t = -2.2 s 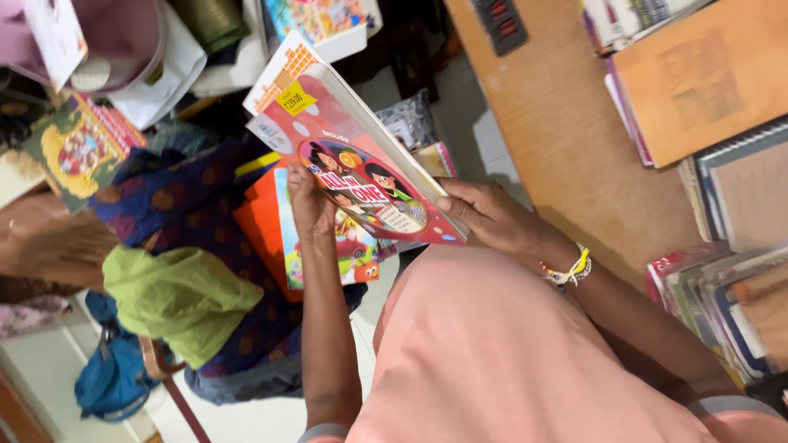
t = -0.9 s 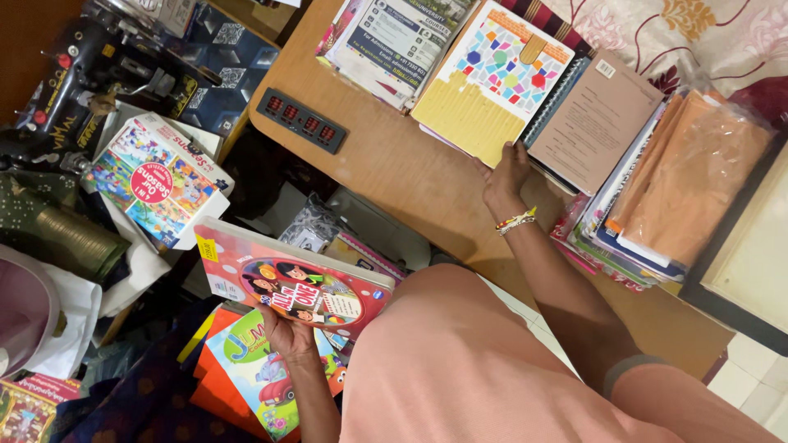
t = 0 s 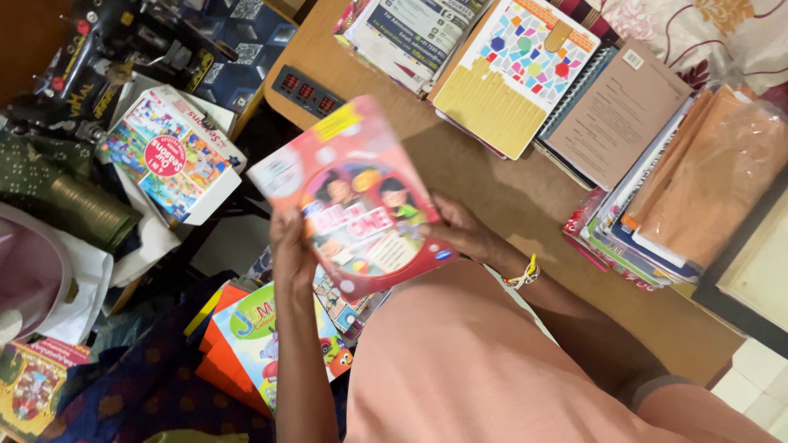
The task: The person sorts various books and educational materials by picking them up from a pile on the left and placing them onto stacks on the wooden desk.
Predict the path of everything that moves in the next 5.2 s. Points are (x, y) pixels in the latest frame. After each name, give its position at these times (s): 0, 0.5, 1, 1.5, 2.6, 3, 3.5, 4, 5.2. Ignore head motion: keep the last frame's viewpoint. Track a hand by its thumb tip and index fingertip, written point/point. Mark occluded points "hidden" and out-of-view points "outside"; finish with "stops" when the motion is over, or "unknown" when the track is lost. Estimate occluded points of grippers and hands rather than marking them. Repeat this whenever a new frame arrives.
red Jumbo All in One book: (353, 201) (502, 120) (533, 69) (520, 66) (466, 68) (466, 68) (466, 68) (466, 68) hidden
Jumbo colouring book: (271, 341) (271, 341) (271, 341) (271, 341) (271, 341) (274, 339) (262, 295) (472, 84) (531, 51)
left hand: (292, 210)/(287, 193) (326, 223)/(327, 204) (300, 276)/(306, 263) (298, 281)/(302, 268) (299, 322)/(278, 317) (287, 338)/(254, 355) (246, 313)/(233, 311) (324, 231)/(316, 214) (293, 335)/(258, 354)
right hand: (421, 229)/(406, 200) (530, 157)/(538, 136) (554, 101)/(566, 82) (539, 90)/(548, 82) (475, 118)/(495, 79) (472, 117)/(486, 74) (404, 229)/(397, 188) (489, 133)/(505, 108) (470, 127)/(471, 94)

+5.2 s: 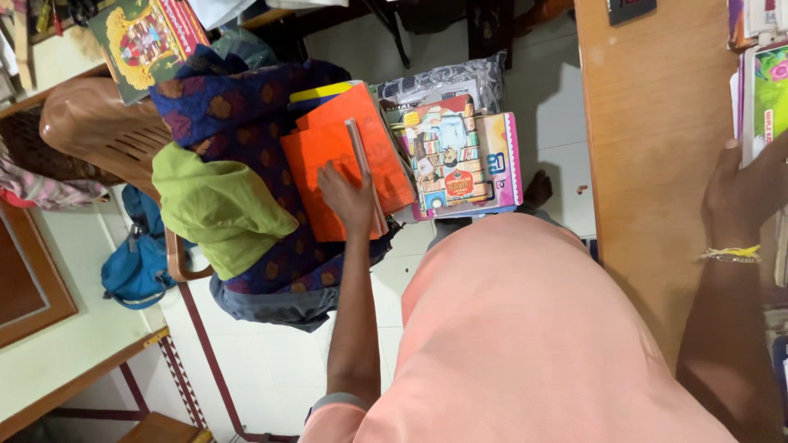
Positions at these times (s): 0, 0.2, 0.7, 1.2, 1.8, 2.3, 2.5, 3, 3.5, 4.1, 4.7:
thin orange-covered book: (327, 180) (321, 180) (336, 179) (356, 175) (674, 143) outside outside outside stops
thick orange-covered book: (373, 148) (373, 148) (373, 148) (373, 148) (373, 148) (373, 148) (373, 148) (373, 148) (373, 148) (348, 173) (340, 182)
left hand: (368, 176)/(329, 163) (333, 175)/(292, 177) (340, 179)/(306, 173) (331, 171)/(323, 161) (562, 103)/(561, 64) (433, 173)/(431, 160) (416, 171)/(415, 162) (414, 164)/(413, 154) (357, 185)/(341, 173) (350, 183)/(315, 173) (337, 188)/(323, 181)
right hand: (737, 158)/(787, 130) (726, 161)/(765, 133) (721, 167)/outside (722, 164)/outside (668, 170)/(677, 139) outside outside outside outside (752, 156)/outside (763, 146)/outside

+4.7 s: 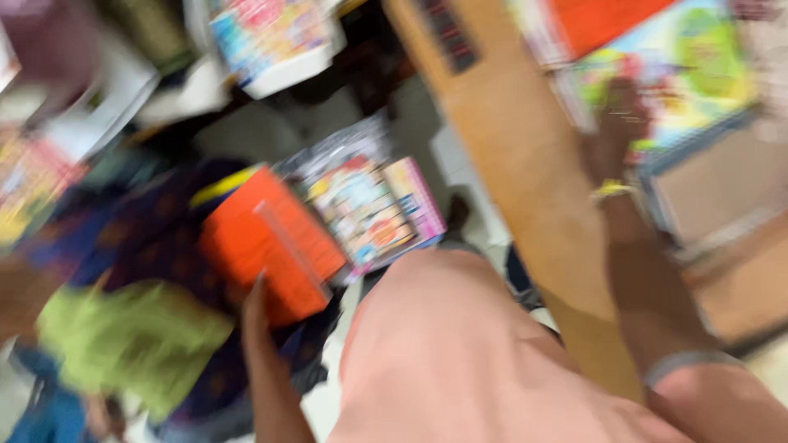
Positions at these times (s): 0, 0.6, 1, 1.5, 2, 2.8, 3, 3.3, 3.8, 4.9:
thick orange-covered book: (265, 258) (279, 246) (367, 183) (639, 18) outside outside stops
orange-covered English book: (299, 219) (299, 219) (299, 219) (299, 219) (299, 219) (293, 210) (289, 204) (291, 203) (292, 200) (438, 133)
orange-covered Physical Science book: hidden hidden hidden hidden hidden hidden (244, 229) (244, 226) (231, 218) (335, 132)
left hand: (263, 265)/(249, 262) (261, 256)/(254, 254) (332, 200)/(321, 192) (356, 172)/(336, 157) (293, 231)/(264, 238) (291, 231)/(251, 250) (281, 231)/(258, 230) (277, 229)/(257, 223) (272, 232)/(252, 217) (359, 169)/(362, 154)
right hand: (588, 121)/(631, 72) (437, 202)/(431, 173) (392, 207)/(393, 178) (644, 62)/(670, 33) outside (494, 137)/(504, 95) (489, 145)/(496, 97) (490, 148)/(497, 100) (382, 195)/(377, 163) (483, 144)/(477, 110)

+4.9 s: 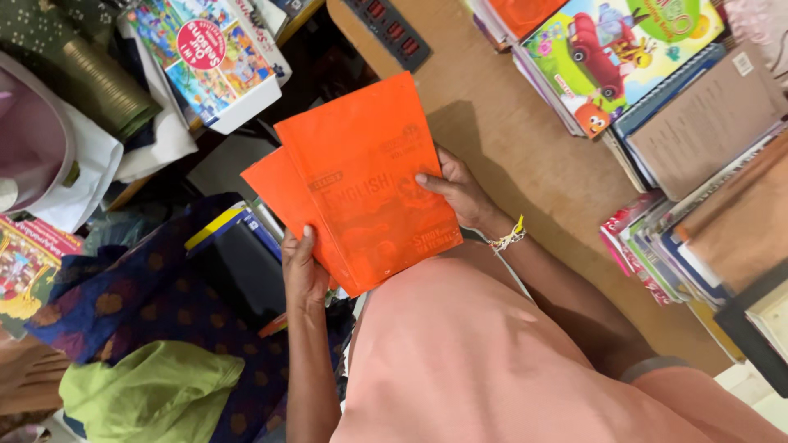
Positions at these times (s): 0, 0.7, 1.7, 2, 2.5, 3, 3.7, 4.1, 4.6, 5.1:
orange-covered English book: (369, 182) outside outside outside outside outside outside outside hidden hidden
orange-covered Physical Science book: (281, 197) (313, 216) (296, 237) (285, 242) (284, 245) (295, 240) (305, 234) (437, 107) outside outside
left hand: (311, 227)/(313, 209) (278, 248)/(278, 227) (278, 258)/(259, 261) (309, 237)/(264, 233) (303, 252)/(268, 243) (304, 253)/(273, 245) (277, 250)/(267, 228) (352, 167)/(335, 141) (370, 186)/(366, 171) (359, 203)/(356, 190)
right hand: (418, 180)/(408, 147) outside (534, 51)/(559, 6) (430, 155)/(429, 128) (327, 258)/(296, 232) (302, 230)/(279, 202) (319, 214)/(311, 199) (472, 99)/(473, 77) outside outside

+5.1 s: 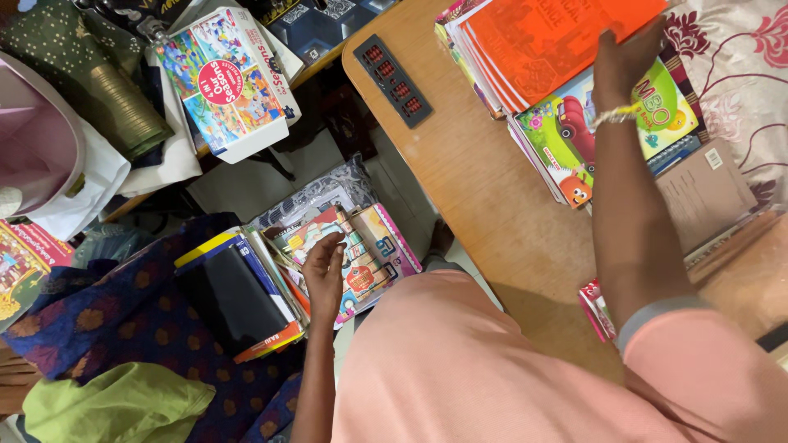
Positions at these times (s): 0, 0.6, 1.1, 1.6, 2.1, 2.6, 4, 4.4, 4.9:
illustrated Lifco dictionary: (339, 258) (339, 258) (339, 258) (339, 258) (339, 258) (340, 253) (372, 233) (402, 227) (468, 237)
left hand: (341, 249)/(339, 235) (347, 245)/(347, 232) (344, 250)/(345, 238) (340, 267)/(335, 254) (269, 303)/(263, 291) (339, 282)/(329, 285) (353, 282)/(334, 261) (345, 234)/(333, 207) (447, 208)/(454, 183)
right hand: (606, 32)/(670, 7) (548, 60)/(607, 47) (521, 67)/(568, 31) (500, 58)/(540, 28) (356, 276)/(342, 247) (359, 260)/(359, 249) (383, 258)/(368, 249) (515, 255)/(493, 212) (537, 264)/(531, 224)

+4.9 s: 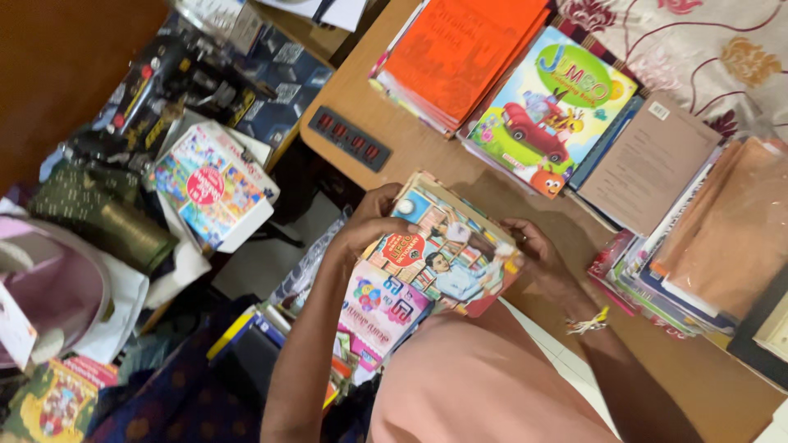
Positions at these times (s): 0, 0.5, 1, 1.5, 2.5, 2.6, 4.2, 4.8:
orange-covered Physical Science book: (465, 49) (465, 49) (465, 49) (474, 12) outside stops
illustrated Lifco dictionary: (446, 246) (475, 228) (544, 238) (554, 249) (640, 134) (644, 135) hidden (628, 137)
black notebook: (246, 363) (246, 363) (246, 363) (246, 363) (246, 363) (246, 363) (246, 363) (259, 348)
left hand: (411, 226)/(415, 202) (451, 148)/(433, 102) (418, 19)/outside outside/(425, 1) (601, 142)/(601, 124) (605, 141)/(602, 123) (269, 345)/(256, 332) (270, 340)/(278, 325)
right hand: (519, 251)/(507, 216) (498, 258)/(494, 217) (566, 269)/(552, 257) (568, 283)/(563, 259) (672, 188)/(721, 172) (663, 195)/(702, 177) (483, 199)/(490, 170) (441, 249)/(443, 221)

